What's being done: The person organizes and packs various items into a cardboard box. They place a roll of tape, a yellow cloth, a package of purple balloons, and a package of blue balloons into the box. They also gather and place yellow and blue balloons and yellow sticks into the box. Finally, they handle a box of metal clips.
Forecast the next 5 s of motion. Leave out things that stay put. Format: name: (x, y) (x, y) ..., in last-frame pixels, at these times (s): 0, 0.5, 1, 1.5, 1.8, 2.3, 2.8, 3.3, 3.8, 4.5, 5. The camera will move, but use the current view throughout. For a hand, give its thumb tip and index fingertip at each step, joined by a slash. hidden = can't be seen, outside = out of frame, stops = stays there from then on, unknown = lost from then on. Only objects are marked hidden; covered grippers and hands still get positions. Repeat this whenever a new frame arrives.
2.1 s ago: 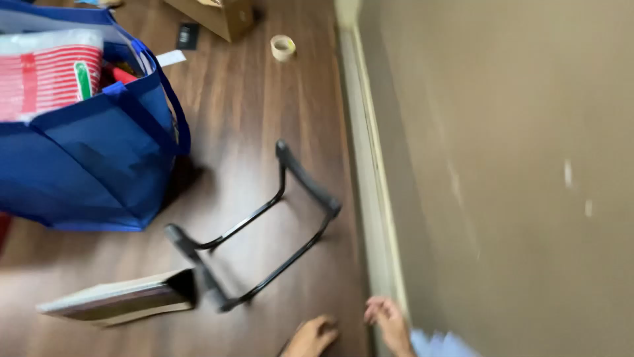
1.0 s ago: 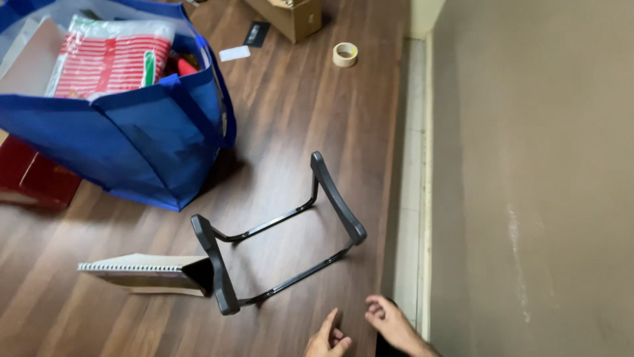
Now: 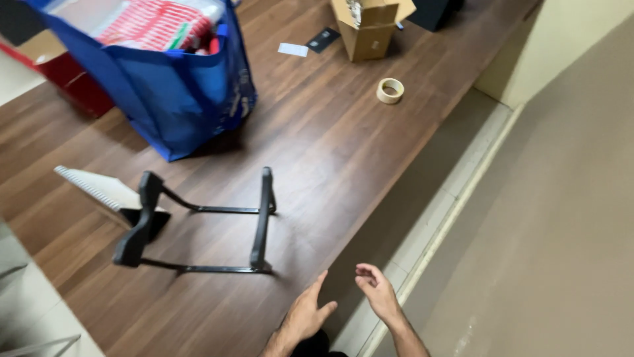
roll of cream masking tape: (390, 90) (390, 90) (390, 90) (383, 71) (377, 75) (375, 96) (356, 171) (298, 270) (246, 225) (187, 287) (150, 300)
left hand: (334, 305)/(322, 270) (347, 252)/(337, 224) (354, 173)/(346, 164) (363, 154)/(350, 152) (356, 163)/(342, 163) (372, 147)/(350, 140) (352, 209)/(341, 215) (304, 291)/(302, 293) (293, 265)/(288, 264) (234, 317)/(239, 315) (210, 323)/(207, 322)
right hand: (358, 278)/(358, 266) (375, 254)/(376, 245) (378, 167)/(378, 161) (379, 112)/(382, 94) (369, 115)/(368, 112) (364, 149)/(361, 156) (334, 204)/(337, 212) (292, 287)/(287, 297) (285, 262)/(274, 269) (271, 297)/(264, 305) (261, 322)/(253, 317)

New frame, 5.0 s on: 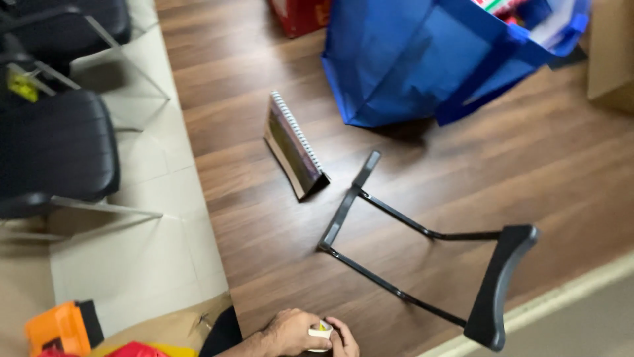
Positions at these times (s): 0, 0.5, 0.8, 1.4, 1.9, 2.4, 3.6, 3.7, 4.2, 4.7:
roll of cream masking tape: (320, 335) (289, 299) (247, 242) (207, 119) (207, 58) (194, 31) outside outside outside outside
left hand: (327, 346)/(316, 334) (283, 304)/(283, 302) (246, 232)/(250, 233) (170, 129)/(183, 138) (178, 77)/(186, 86) (209, 60)/(212, 68) outside outside outside outside
right hand: (335, 330)/(328, 319) (304, 318)/(300, 311) (278, 260)/(278, 254) (222, 144)/(232, 146) (219, 83)/(229, 91) (202, 62)/(208, 74) outside outside outside outside

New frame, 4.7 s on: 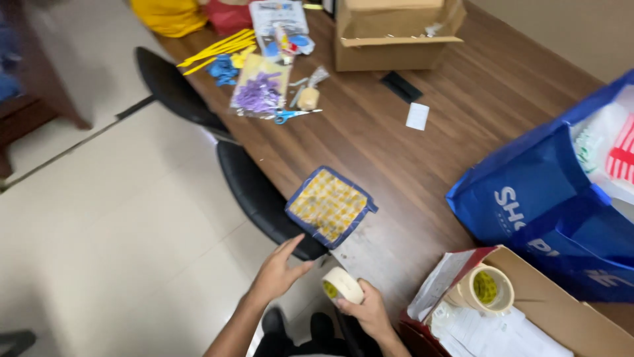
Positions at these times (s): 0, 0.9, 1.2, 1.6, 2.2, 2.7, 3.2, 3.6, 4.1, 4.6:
roll of cream masking tape: (342, 287) (337, 204) (339, 191) (343, 171) (338, 192) (311, 183) (326, 174) (334, 182) (331, 188) (315, 198)
yellow pot holder cloth with blue trim: (329, 206) (332, 154) (335, 178) (332, 180) (315, 163) (321, 178) (311, 162) (312, 166) (315, 180) (304, 190)
left hand: (313, 268)/(304, 234) (329, 148)/(338, 152) (329, 165)/(344, 159) (324, 157)/(340, 168) (295, 123)/(322, 140) (316, 165)/(325, 153) (303, 147)/(317, 133) (309, 154)/(320, 136) (312, 164)/(323, 150) (306, 174)/(320, 163)
right hand: (337, 301)/(343, 297) (355, 208)/(345, 211) (338, 168)/(337, 166) (370, 180)/(352, 178) (361, 199)/(346, 191) (334, 180)/(327, 181) (348, 179)/(338, 174) (355, 182)/(343, 175) (350, 191)/(335, 192) (344, 197)/(328, 188)

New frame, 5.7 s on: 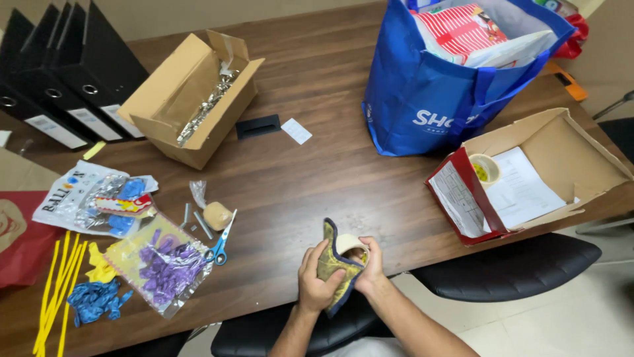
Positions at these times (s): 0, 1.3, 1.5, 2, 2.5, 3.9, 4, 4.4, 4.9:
roll of cream masking tape: (353, 252) (478, 219) (472, 222) (507, 200) stops
yellow pot holder cloth with blue trim: (337, 268) (389, 239) (394, 247) (342, 237) (356, 245) (332, 255) (327, 257) (420, 236) (401, 270)
small white paper slip: (296, 131) (296, 131) (296, 131) (296, 131) (296, 131) (404, 216) (409, 217) (410, 231) (411, 250)
left hand: (343, 271)/(329, 242) (424, 207)/(413, 196) (424, 210)/(413, 199) (392, 209)/(378, 199) (348, 168)/(337, 155) (360, 246)/(342, 234) (351, 243)/(340, 239) (431, 238)/(419, 223) (417, 262)/(401, 238)
right hand: (361, 238)/(355, 249) (507, 214)/(504, 209) (501, 215)/(495, 204) (484, 199)/(479, 198) (385, 268)/(380, 249) (404, 218)/(399, 212) (413, 219)/(407, 213) (426, 219)/(410, 223) (417, 258)/(405, 249)

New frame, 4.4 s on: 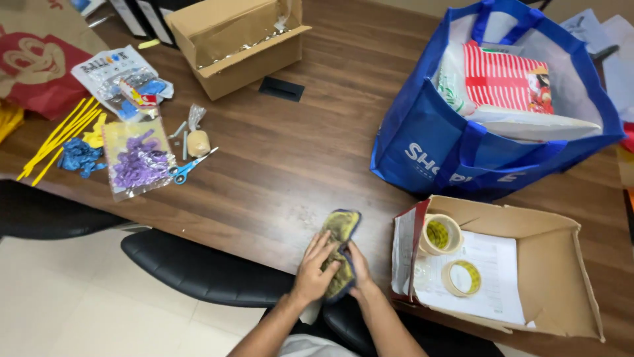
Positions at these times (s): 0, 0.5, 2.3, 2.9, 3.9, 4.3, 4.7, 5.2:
yellow pot holder cloth with blue trim: (339, 254) (305, 275) (331, 293) (183, 314) (198, 204) stops
small white paper slip: (337, 245) (327, 263) (445, 245) hidden hidden hidden hidden hidden
clear package of purple balloons: (139, 156) (139, 156) (139, 156) (139, 156) (139, 156) (136, 155) (142, 159) (106, 137)
left hand: (332, 258)/(329, 238) (307, 272)/(311, 245) (325, 295)/(325, 267) (128, 316)/(159, 294) (141, 215)/(143, 206) (124, 174)/(116, 170) (125, 158)/(133, 158) (81, 156)/(94, 156)
right hand: (348, 240)/(334, 237) (314, 270)/(311, 257) (439, 293)/(434, 292) (242, 307)/(241, 299) (205, 194)/(206, 189) (213, 203)/(214, 198) (172, 211)/(177, 205) (125, 159)/(144, 139)

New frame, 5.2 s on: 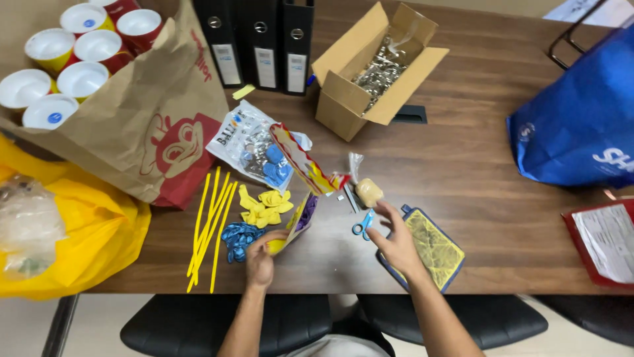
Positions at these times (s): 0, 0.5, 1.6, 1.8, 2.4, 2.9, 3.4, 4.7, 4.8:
clear package of purple balloons: (300, 210) (325, 243) (365, 237) (366, 237) (370, 269) (460, 320) outside outside outside
left hand: (271, 240)/(283, 235) (297, 253)/(299, 245) (323, 240)/(323, 233) (326, 242)/(327, 236) (328, 269)/(335, 262) (406, 299)/(422, 294) outside outside outside
right hand: (369, 231)/(379, 202) (358, 233)/(352, 228) (401, 225)/(396, 225) (414, 221)/(407, 222) (414, 255)/(407, 251) (485, 316)/(480, 306) outside outside outside

